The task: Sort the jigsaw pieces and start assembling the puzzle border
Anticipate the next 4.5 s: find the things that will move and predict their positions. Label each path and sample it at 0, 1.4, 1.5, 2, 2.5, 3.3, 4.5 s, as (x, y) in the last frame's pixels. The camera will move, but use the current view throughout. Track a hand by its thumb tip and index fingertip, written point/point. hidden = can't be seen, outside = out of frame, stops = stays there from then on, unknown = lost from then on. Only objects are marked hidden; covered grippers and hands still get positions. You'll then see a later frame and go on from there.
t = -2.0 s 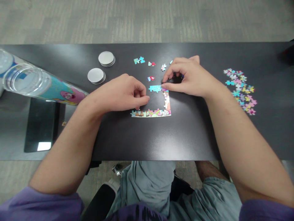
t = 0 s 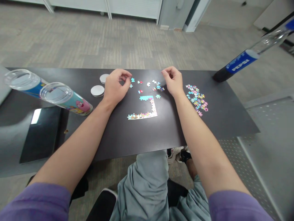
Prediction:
left hand: (128, 81)/(132, 78) (129, 80)/(131, 77) (129, 81)/(132, 79) (132, 81)/(132, 79) (131, 81)/(133, 78) (134, 80)/(136, 79) (134, 78)/(134, 79)
right hand: (159, 69)/(164, 74) (154, 79)/(158, 80) (155, 79)/(158, 80) (156, 79)/(159, 79) (156, 81)/(158, 81) stops

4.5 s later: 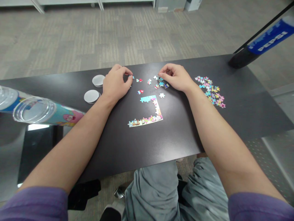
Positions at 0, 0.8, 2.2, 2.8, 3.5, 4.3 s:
red and white jigsaw piece: (139, 80) (139, 80) (139, 80) (139, 80) (138, 81) (145, 86)
left hand: (132, 76)/(132, 77) (127, 62)/(127, 67) (116, 60)/(116, 67) (117, 60)/(118, 67) (120, 56)/(118, 67) (119, 60)/(120, 68)
right hand: (157, 78)/(160, 76) (156, 79)/(160, 77) (155, 79)/(161, 77) (143, 88)/(146, 88) (138, 87)/(139, 85) (144, 88)/(147, 85)

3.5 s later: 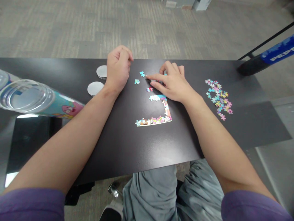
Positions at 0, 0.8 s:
red and white jigsaw piece: (148, 77) (153, 83)
right hand: (148, 83)/(148, 82) (152, 85)/(156, 82)

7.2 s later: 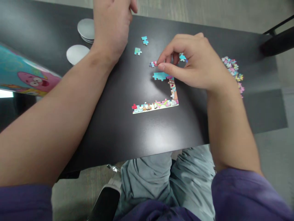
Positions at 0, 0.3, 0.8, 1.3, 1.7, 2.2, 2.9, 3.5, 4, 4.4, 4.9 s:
left hand: outside/(134, 8) outside/(134, 7) (124, 4)/(133, 9) (124, 4)/(133, 10) (127, 3)/(133, 12) (126, 8)/(134, 13) outside/(133, 16) outside/(130, 18) outside/(135, 16) (137, 0)/(135, 15) (136, 1)/(136, 16)
right hand: (159, 68)/(161, 69) (171, 60)/(177, 62) (181, 57)/(186, 59) (179, 51)/(185, 53) (180, 54)/(186, 53) (173, 55)/(180, 53) (177, 64)/(181, 57) (173, 61)/(182, 54) (171, 62)/(184, 52) (173, 58)/(183, 53) (179, 55)/(189, 54)

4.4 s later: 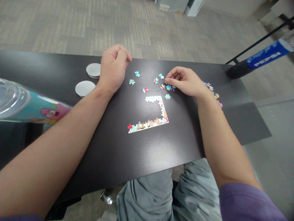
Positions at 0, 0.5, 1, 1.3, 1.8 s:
left hand: (130, 53)/(129, 61) (129, 53)/(129, 61) (126, 56)/(129, 61) (124, 57)/(128, 61) (125, 55)/(128, 61)
right hand: (160, 84)/(167, 80) (164, 83)/(172, 81) (167, 94)/(174, 89) (168, 94)/(174, 88) (168, 97)/(175, 90)

